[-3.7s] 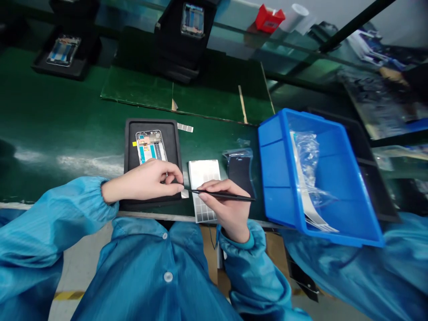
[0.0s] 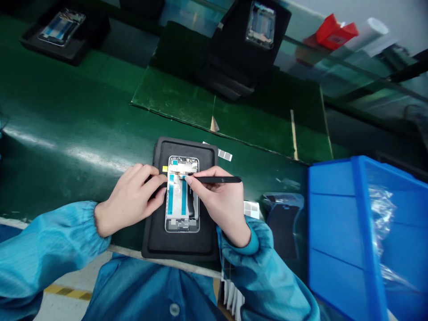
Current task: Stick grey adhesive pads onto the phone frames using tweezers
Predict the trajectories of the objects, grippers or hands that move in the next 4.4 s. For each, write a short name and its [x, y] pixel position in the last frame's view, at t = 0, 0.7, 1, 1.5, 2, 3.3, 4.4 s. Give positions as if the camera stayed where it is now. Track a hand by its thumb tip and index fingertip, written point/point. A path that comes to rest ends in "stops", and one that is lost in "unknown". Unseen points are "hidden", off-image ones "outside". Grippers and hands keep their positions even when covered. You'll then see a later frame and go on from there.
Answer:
black tweezers: [214, 179] [222, 183] [233, 217] [226, 222] [239, 231] [308, 278] [272, 274]
black foam tray: [182, 198] [182, 198] [182, 198] [182, 198] [178, 200] [114, 52] [94, 42]
phone frame with blue strips: [183, 193] [183, 193] [183, 193] [183, 193] [180, 194] [115, 42] [96, 36]
left hand: [163, 188]/[167, 180] [169, 192]/[176, 178] [169, 191]/[179, 178] [167, 196]/[175, 185] [153, 227]/[149, 197] [130, 37]/[119, 23] [234, 239]/[233, 242]
right hand: [186, 176]/[193, 177] [192, 178]/[200, 179] [200, 208]/[207, 207] [198, 212]/[206, 211] [219, 220]/[222, 217] [282, 262]/[285, 262] [244, 263]/[251, 264]

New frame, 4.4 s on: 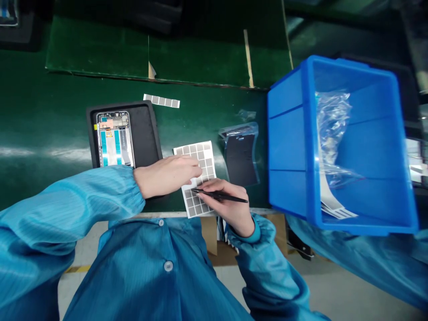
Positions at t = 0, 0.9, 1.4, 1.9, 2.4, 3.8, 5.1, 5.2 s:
black tweezers: [221, 195] [230, 193] [183, 179] [166, 174] [147, 134] [141, 137] [148, 137] [149, 135]
phone frame with blue strips: [115, 143] [115, 143] [115, 143] [115, 143] [126, 158] [129, 161] stops
small grey adhesive pad: hidden [178, 194] [139, 186] [129, 177] [116, 143] [115, 145] hidden hidden
left hand: [191, 179]/[191, 181] [168, 174]/[171, 176] [138, 181]/[138, 184] [122, 171]/[126, 170] [133, 186]/[132, 180] [106, 159]/[109, 151] [110, 162]/[118, 147] [112, 163]/[120, 148]
right hand: [198, 194]/[204, 193] [194, 191]/[207, 191] [153, 182]/[161, 177] [138, 176]/[147, 174] [122, 137]/[133, 138] [118, 143]/[127, 143] [126, 140]/[132, 140] [127, 138]/[134, 139]

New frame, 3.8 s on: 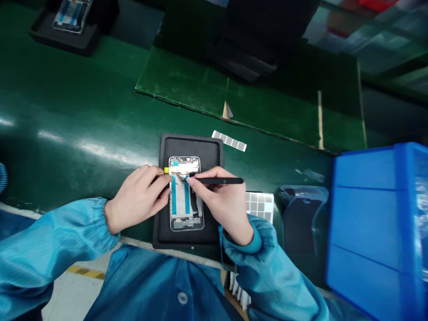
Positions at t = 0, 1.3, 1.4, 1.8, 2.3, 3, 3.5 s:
black tweezers: [215, 180] [224, 183] [227, 182] [226, 181] [237, 181] [266, 221] [270, 226]
black foam tray: [189, 192] [189, 192] [189, 192] [189, 192] [189, 192] [193, 203] [180, 185]
phone frame with blue strips: [186, 193] [186, 193] [186, 193] [186, 193] [186, 193] [186, 198] [173, 176]
left hand: [167, 188]/[169, 180] [169, 192]/[179, 178] [170, 193]/[180, 179] [167, 202]/[178, 184] [163, 197]/[169, 180] [162, 198]/[165, 173] [143, 200]/[135, 166]
right hand: [188, 178]/[195, 179] [196, 178]/[201, 179] [199, 176]/[205, 178] [199, 176]/[205, 176] [208, 174]/[214, 175] [236, 208]/[238, 205] [241, 213]/[240, 208]

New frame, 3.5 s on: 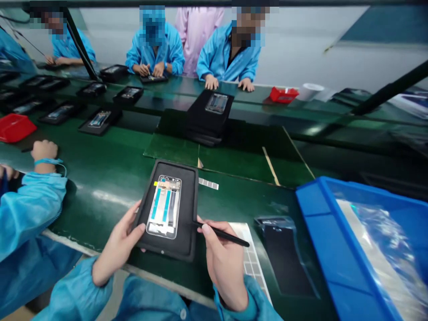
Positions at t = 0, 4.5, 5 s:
black foam tray: [167, 209] [119, 126] [119, 126]
phone frame with blue strips: [165, 206] [119, 124] [119, 124]
stack of black foam trays: [211, 109] [259, 150] [267, 146]
phone frame with blue strips: [217, 103] [255, 140] [264, 134]
left hand: [144, 221]/[140, 199] [243, 144]/[237, 144] [255, 135]/[246, 137]

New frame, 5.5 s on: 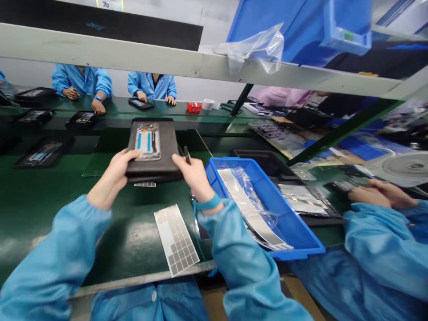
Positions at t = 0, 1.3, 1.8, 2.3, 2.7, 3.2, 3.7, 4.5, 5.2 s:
black tweezers: [187, 156] [228, 239] [237, 227] [229, 219] [229, 218] [231, 215] [170, 207] [136, 205] [131, 204]
stack of black foam trays: [154, 150] [124, 238] stops
phone frame with blue strips: [148, 141] [118, 234] stops
black film sheet with clear backing: [202, 227] [209, 215] [208, 218] [207, 221] [204, 221] [201, 218] [189, 213] stops
left hand: [142, 154]/[140, 152] [206, 205]/[207, 192] [204, 203]/[204, 202] [205, 209]/[204, 209] [204, 209]/[204, 209] [199, 203]/[197, 202] [111, 206]/[114, 202] [113, 262]/[110, 224] [111, 243]/[109, 222]
right hand: [169, 164]/[168, 168] [214, 234]/[212, 228] [220, 221]/[224, 217] [214, 214]/[218, 212] [213, 212]/[217, 212] [214, 208]/[218, 207] [154, 210]/[159, 210] [119, 210]/[128, 210] [114, 211]/[123, 211]

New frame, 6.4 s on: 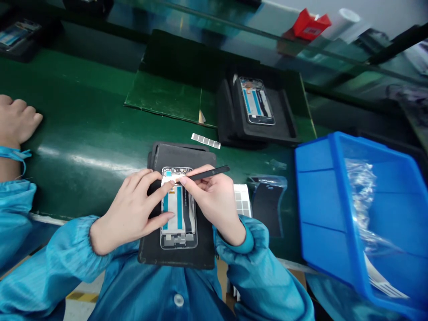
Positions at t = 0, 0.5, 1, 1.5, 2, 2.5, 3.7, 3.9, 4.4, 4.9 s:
black tweezers: [205, 174] [289, 215] [265, 242] [266, 243] [281, 246] [288, 246] [210, 189] [209, 187] stops
small grey adhesive pad: hidden hidden hidden hidden [237, 237] [215, 235] [175, 190] stops
left hand: [168, 212]/[173, 183] [184, 210]/[191, 186] [225, 215]/[231, 212] [223, 213]/[230, 212] [226, 213]/[232, 213] [212, 231]/[210, 233] [158, 199]/[162, 186] stops
right hand: [178, 177]/[185, 178] [259, 206]/[265, 204] [242, 237]/[246, 234] [241, 237]/[247, 236] [255, 240]/[264, 240] [242, 234]/[255, 235] [182, 185]/[190, 187] [181, 186]/[188, 188] stops

